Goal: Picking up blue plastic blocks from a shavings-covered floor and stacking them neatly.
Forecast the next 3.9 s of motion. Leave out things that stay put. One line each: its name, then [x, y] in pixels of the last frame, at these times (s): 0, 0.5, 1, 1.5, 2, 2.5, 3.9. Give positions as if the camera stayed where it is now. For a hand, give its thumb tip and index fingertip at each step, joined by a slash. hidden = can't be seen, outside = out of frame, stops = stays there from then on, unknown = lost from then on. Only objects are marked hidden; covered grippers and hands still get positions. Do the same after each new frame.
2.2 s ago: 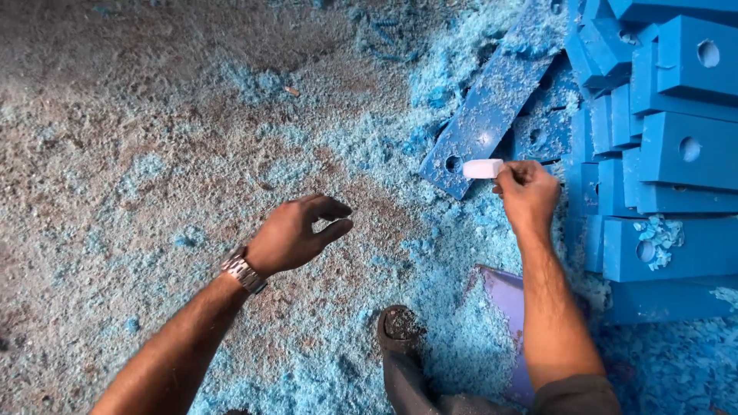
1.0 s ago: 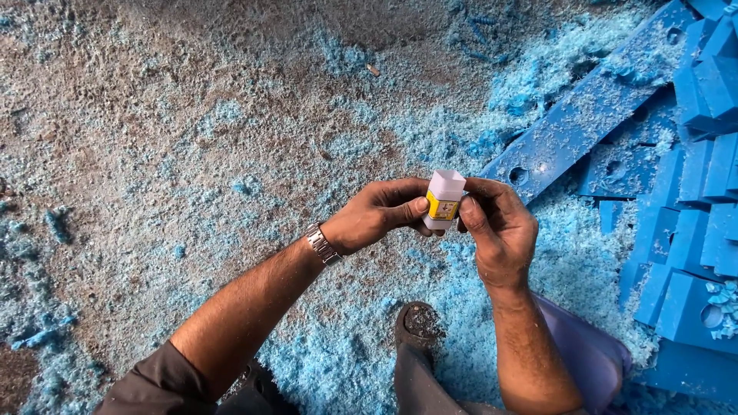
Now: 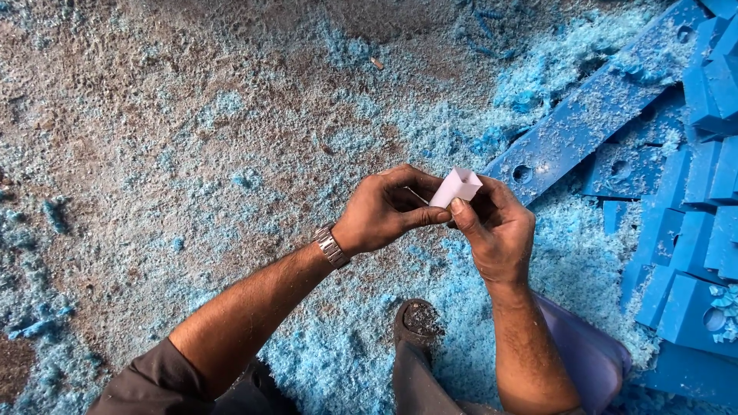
small translucent plastic box: [454, 191] [451, 192] [445, 192] [430, 185] [431, 185] [432, 187] [441, 294]
left hand: [442, 220]/[439, 188] [440, 219]/[435, 189] [440, 219]/[429, 190] [429, 210]/[433, 175] [434, 209]/[433, 178] [432, 204]/[435, 174] [415, 230]/[408, 213]
right hand: [459, 205]/[465, 178] [462, 208]/[460, 180] [457, 201]/[461, 181] [448, 201]/[456, 188] [444, 203]/[450, 194] [448, 201]/[452, 191] [528, 190]/[538, 192]

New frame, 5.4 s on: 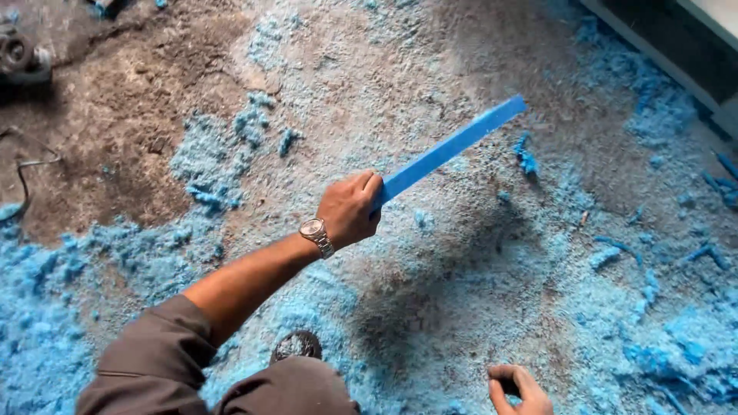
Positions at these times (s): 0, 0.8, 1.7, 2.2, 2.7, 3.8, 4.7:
blue plastic block with two holes: [444, 152] [394, 192] [390, 187] stops
blue plastic block with two holes: hidden hidden outside outside [550, 368] [431, 227] [422, 221]
left hand: [379, 215]/[378, 195] [374, 248]/[376, 202] [578, 293]/[590, 262] outside [481, 328]/[480, 309] [360, 291]/[346, 242] [408, 293]/[414, 252]
right hand: [497, 384]/[500, 375] [456, 388]/[461, 374] outside outside [519, 402]/[549, 404] [420, 258]/[438, 245] [485, 321]/[512, 297]

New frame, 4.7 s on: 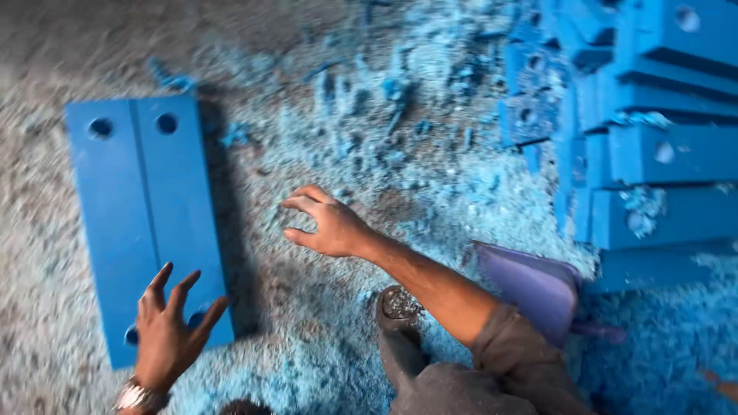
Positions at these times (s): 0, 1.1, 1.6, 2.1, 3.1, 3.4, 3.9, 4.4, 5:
blue plastic block with two holes: [680, 153] [424, 224] [242, 254] [260, 311] [233, 218] [221, 220] [222, 228] stops
blue plastic block with two holes: [669, 217] hidden hidden hidden hidden hidden hidden [693, 222] [344, 255]
left hand: [221, 296]/[185, 264] [299, 236]/[340, 242] [285, 318]/[276, 276] [288, 381]/[270, 344] [240, 355]/[245, 337] [234, 356]/[231, 339] [236, 341]/[246, 326] [257, 253]/[256, 235] [295, 247]/[336, 226]
right hand: [293, 237]/[292, 195] [348, 290]/[343, 249] [305, 377]/[270, 357] [277, 291]/[282, 280] [249, 229]/[266, 215] [235, 238]/[247, 208] [306, 229]/[314, 194] [566, 227]/[622, 213] [393, 218]/[406, 178]

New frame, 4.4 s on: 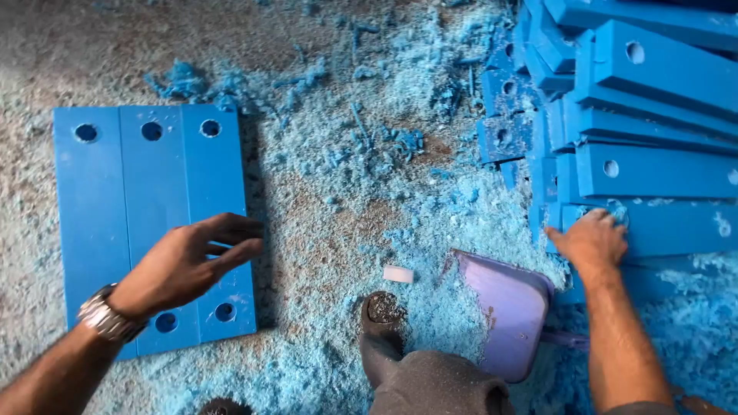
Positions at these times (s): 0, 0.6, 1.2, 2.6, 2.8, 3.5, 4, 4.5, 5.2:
blue plastic block with two holes: [657, 228] [336, 245] outside outside outside [55, 205] stops
blue plastic block with two holes: [671, 71] [671, 71] [671, 71] [671, 71] [671, 71] [671, 71] [727, 85] [689, 90] [464, 151]
blue plastic block with two holes: [657, 106] [657, 106] [657, 106] [657, 106] [657, 106] [657, 106] [657, 106] [706, 130] [510, 182]
left hand: [259, 239]/[258, 226] [294, 239]/[332, 224] [127, 327]/[133, 276] [50, 300]/outside [69, 287]/outside [230, 166]/[219, 129] [330, 210]/[328, 190] [405, 199]/[400, 193] [407, 209]/[387, 188]
right hand: [548, 237]/[598, 225] [386, 220]/[398, 182] [247, 308]/[237, 268] [252, 332]/[257, 317] [252, 336]/[254, 319] [461, 187]/[481, 162] [565, 107]/[622, 52] [553, 166]/[578, 117] [502, 196]/[494, 178]

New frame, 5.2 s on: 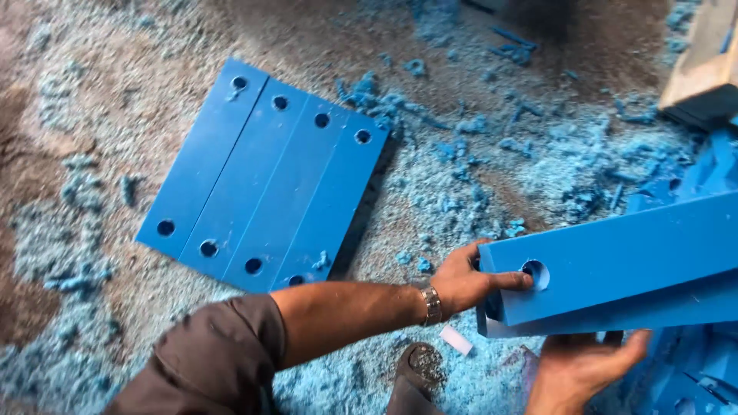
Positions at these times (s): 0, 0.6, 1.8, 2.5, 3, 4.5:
blue plastic block with two holes: [617, 256] [334, 187] [185, 156] [212, 156] [217, 157] [224, 142]
blue plastic block with two holes: [646, 309] [305, 237] [219, 162] [225, 167] [207, 169] hidden
left hand: [522, 279]/[504, 251] [236, 282]/[235, 256] [113, 230]/[87, 229] [140, 227]/[129, 208] [142, 235]/[125, 206] [451, 224]/[466, 207]
right hand: [625, 319]/[617, 296] [380, 166]/[379, 160] [268, 135]/[274, 152] [268, 140]/[293, 160] [235, 188]/[272, 187] [592, 314]/[621, 304]

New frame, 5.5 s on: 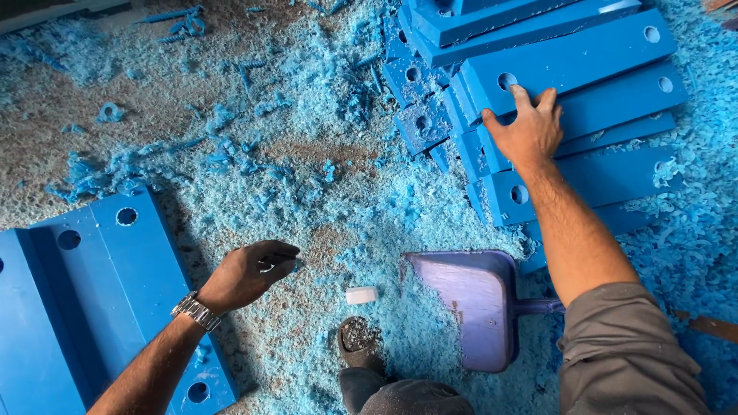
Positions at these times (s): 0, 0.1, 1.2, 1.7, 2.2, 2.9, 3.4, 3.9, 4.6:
blue plastic block with two holes: [573, 61] [575, 56] [619, 75] [579, 101] [431, 175] [317, 220] [39, 384] [1, 383] [89, 353]
blue plastic block with two holes: [600, 110] [600, 110] [600, 110] [544, 106] [441, 202] [361, 233] [151, 339] [130, 324] [113, 319]
left hand: [290, 268]/[297, 252] [285, 269]/[292, 254] [269, 268]/[275, 254] [325, 260]/[329, 251] [330, 225]/[315, 221] [212, 308]/[216, 290] outside outside outside
right hand: [486, 117]/[517, 87] [493, 115]/[520, 86] [506, 131]/[533, 107] [468, 184]/[497, 174] [412, 199]/[422, 175] [420, 107]/[432, 110] [44, 225]/[71, 185] outside/[28, 207] [93, 210]/[113, 192]

